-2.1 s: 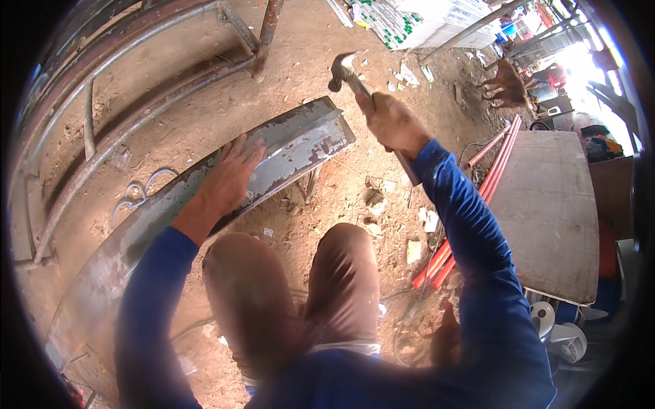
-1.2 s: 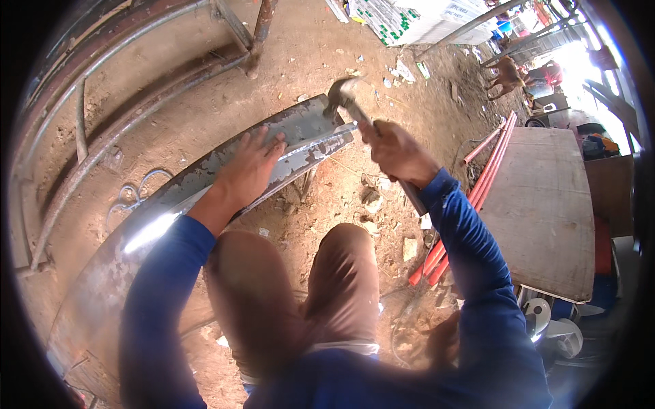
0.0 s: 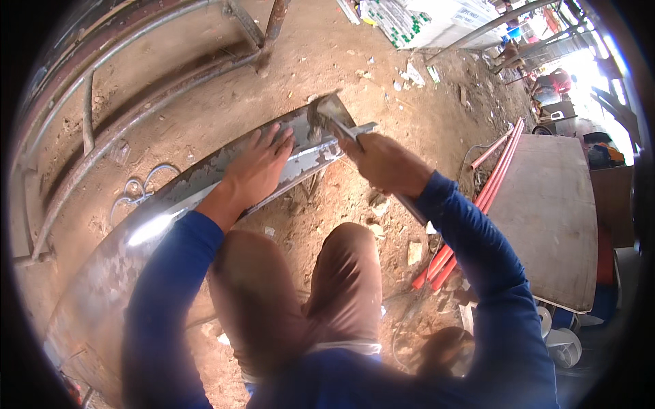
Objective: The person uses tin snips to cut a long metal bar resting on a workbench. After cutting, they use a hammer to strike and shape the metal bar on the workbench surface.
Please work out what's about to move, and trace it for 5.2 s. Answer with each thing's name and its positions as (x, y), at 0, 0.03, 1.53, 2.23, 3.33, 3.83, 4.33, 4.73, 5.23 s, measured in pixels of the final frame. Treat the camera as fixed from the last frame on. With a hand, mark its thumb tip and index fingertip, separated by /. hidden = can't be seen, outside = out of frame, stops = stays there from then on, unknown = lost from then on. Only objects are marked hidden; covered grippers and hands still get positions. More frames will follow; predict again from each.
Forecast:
claw hammer: (348, 137) (343, 133) (385, 128) (389, 133) (405, 126) (371, 117) (357, 104) (383, 135) (399, 215)
long shiny metal strip: (251, 174) (247, 174) (249, 174) (250, 176) (229, 172) (230, 178) (227, 182) (220, 187) (234, 172)
left hand: (270, 163)/(289, 138) (270, 163)/(288, 137) (269, 162)/(280, 132) (267, 164)/(281, 132) (242, 169)/(256, 144) (264, 163)/(259, 150) (257, 168)/(264, 155) (260, 163)/(258, 151) (254, 157)/(255, 149)
right hand: (340, 142)/(360, 158) (339, 141)/(359, 158) (372, 142)/(383, 154) (384, 138)/(394, 160) (398, 122)/(398, 150) (368, 118)/(376, 139) (355, 103)/(344, 92) (371, 141)/(374, 131) (392, 220)/(391, 208)

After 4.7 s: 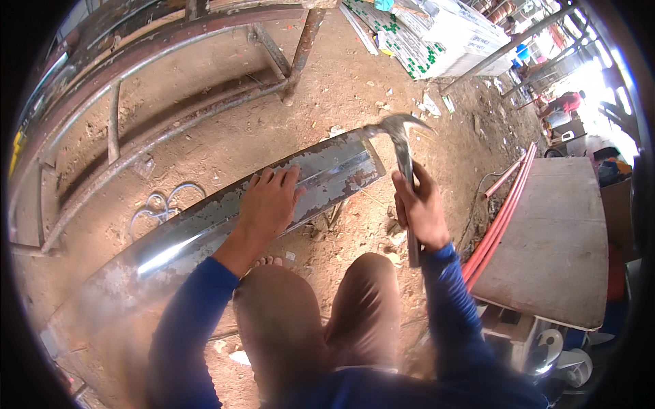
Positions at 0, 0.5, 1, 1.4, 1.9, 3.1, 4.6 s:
claw hammer: (405, 169) (418, 243) (392, 235) (397, 233) (385, 228) (371, 209) (378, 201)
long shiny metal strip: (251, 210) (265, 197) (272, 202) (273, 200) (264, 195) (271, 196) (265, 190)
left hand: (290, 190)/(289, 179) (285, 184)/(286, 177) (309, 191)/(304, 186) (324, 176)/(312, 163) (309, 163)/(299, 142) (302, 160)/(301, 143) (303, 159)/(300, 145)
right hand: (395, 174)/(397, 164) (411, 247)/(410, 237) (379, 243)/(381, 238) (382, 239)/(384, 234) (372, 236)/(375, 232) (350, 214)/(355, 208) (365, 210)/(372, 202)

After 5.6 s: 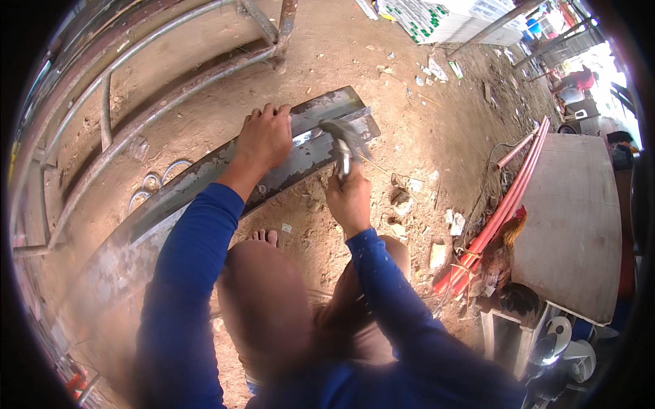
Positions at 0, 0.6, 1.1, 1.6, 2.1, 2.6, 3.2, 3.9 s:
claw hammer: (344, 162) (362, 148) (385, 144) (389, 142) (356, 153) (319, 169) (384, 211) (344, 198)
long shiny metal strip: (246, 162) (247, 159) (248, 161) (248, 157) (245, 160) (242, 162) (240, 159) (253, 182)
left hand: (286, 122)/(285, 111) (285, 119)/(283, 112) (285, 119)/(282, 112) (285, 118)/(283, 113) (284, 120)/(282, 113) (282, 123)/(280, 115) (259, 126)/(246, 117) (266, 177)/(264, 178)
right hand: (335, 177)/(349, 155) (360, 166)/(368, 147) (371, 154)/(378, 143) (374, 153)/(380, 145) (344, 169)/(352, 154) (316, 186)/(323, 169) (371, 221)/(377, 220) (329, 206)/(339, 206)

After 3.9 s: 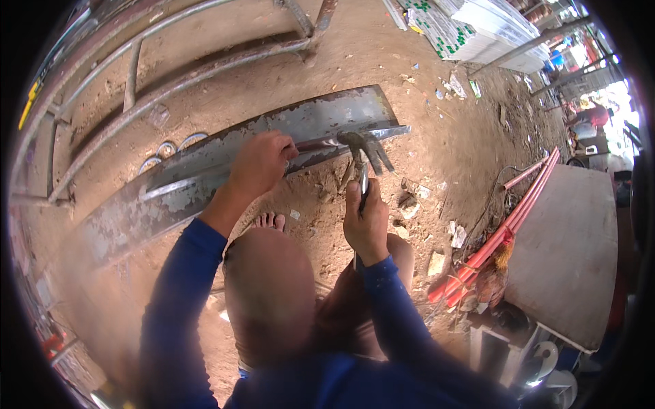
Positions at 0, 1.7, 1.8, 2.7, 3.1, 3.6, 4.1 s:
claw hammer: (363, 180) (354, 182) (361, 184) (343, 189) (323, 185) (316, 190) (310, 187)
left hand: (290, 151)/(287, 152) (294, 152)/(287, 149) (293, 155)/(287, 150) (262, 163)/(262, 160) stops
right hand: (348, 185)/(357, 187) (336, 188)/(344, 190) (346, 191)/(353, 197) (322, 196)/(327, 197) (314, 192)/(319, 191) (302, 200)/(309, 194) (298, 200)/(309, 193)

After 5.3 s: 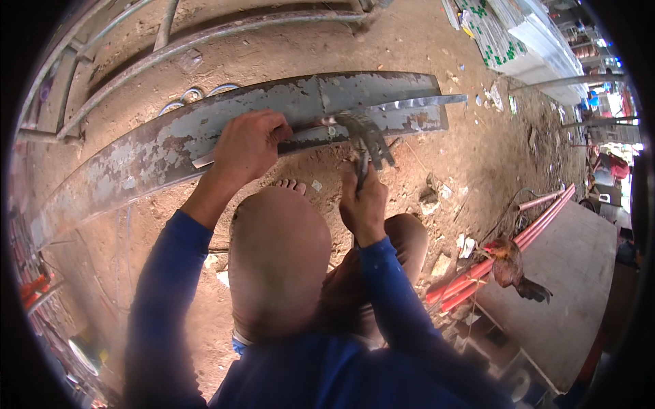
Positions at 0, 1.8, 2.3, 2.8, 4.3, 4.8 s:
claw hammer: (363, 164) (391, 179) (370, 156) (394, 153) (433, 149) (474, 148)
long shiny metal strip: (325, 121) (329, 117) (328, 118) (333, 115) (350, 112) (513, 79)
left hand: (283, 129)/(282, 129) (272, 141)/(266, 136) (266, 136)/(263, 137) (266, 137)/(263, 136) (269, 138)/(262, 140) (387, 114)/(376, 118)
right hand: (349, 171)/(357, 162) (373, 179)/(378, 186) (349, 164)/(356, 165) (377, 157)/(381, 165) (425, 141)/(417, 161) (440, 121)/(449, 133)

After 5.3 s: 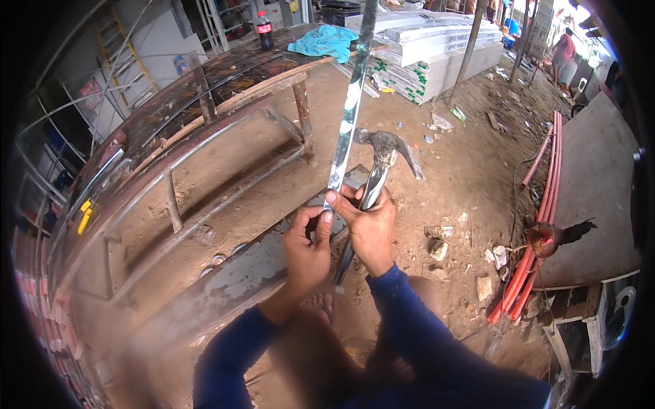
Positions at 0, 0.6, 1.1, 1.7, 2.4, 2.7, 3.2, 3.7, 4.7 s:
claw hammer: (372, 189) (380, 216) (359, 215) (366, 189) (350, 185) (330, 194) (323, 203) (319, 196) (339, 206)
long shiny metal strip: (350, 112) (264, 159) (259, 262) (280, 242) (280, 251) (272, 246) (280, 253) stops
left hand: (328, 214)/(326, 214) (324, 226)/(327, 197) (285, 246)/(281, 250) (303, 231)/(300, 225) (300, 244)/(300, 232) (277, 219)/(261, 215) (287, 230)/(275, 222) (287, 230)/(276, 223) (289, 234)/(279, 225)
right hand: (330, 195)/(355, 196) (350, 248)/(360, 224) (351, 231)/(362, 215) (352, 198)/(362, 204) (338, 192)/(350, 200) (324, 198)/(335, 196) (314, 205)/(332, 209) (313, 199)/(332, 202) (336, 209)/(352, 210)

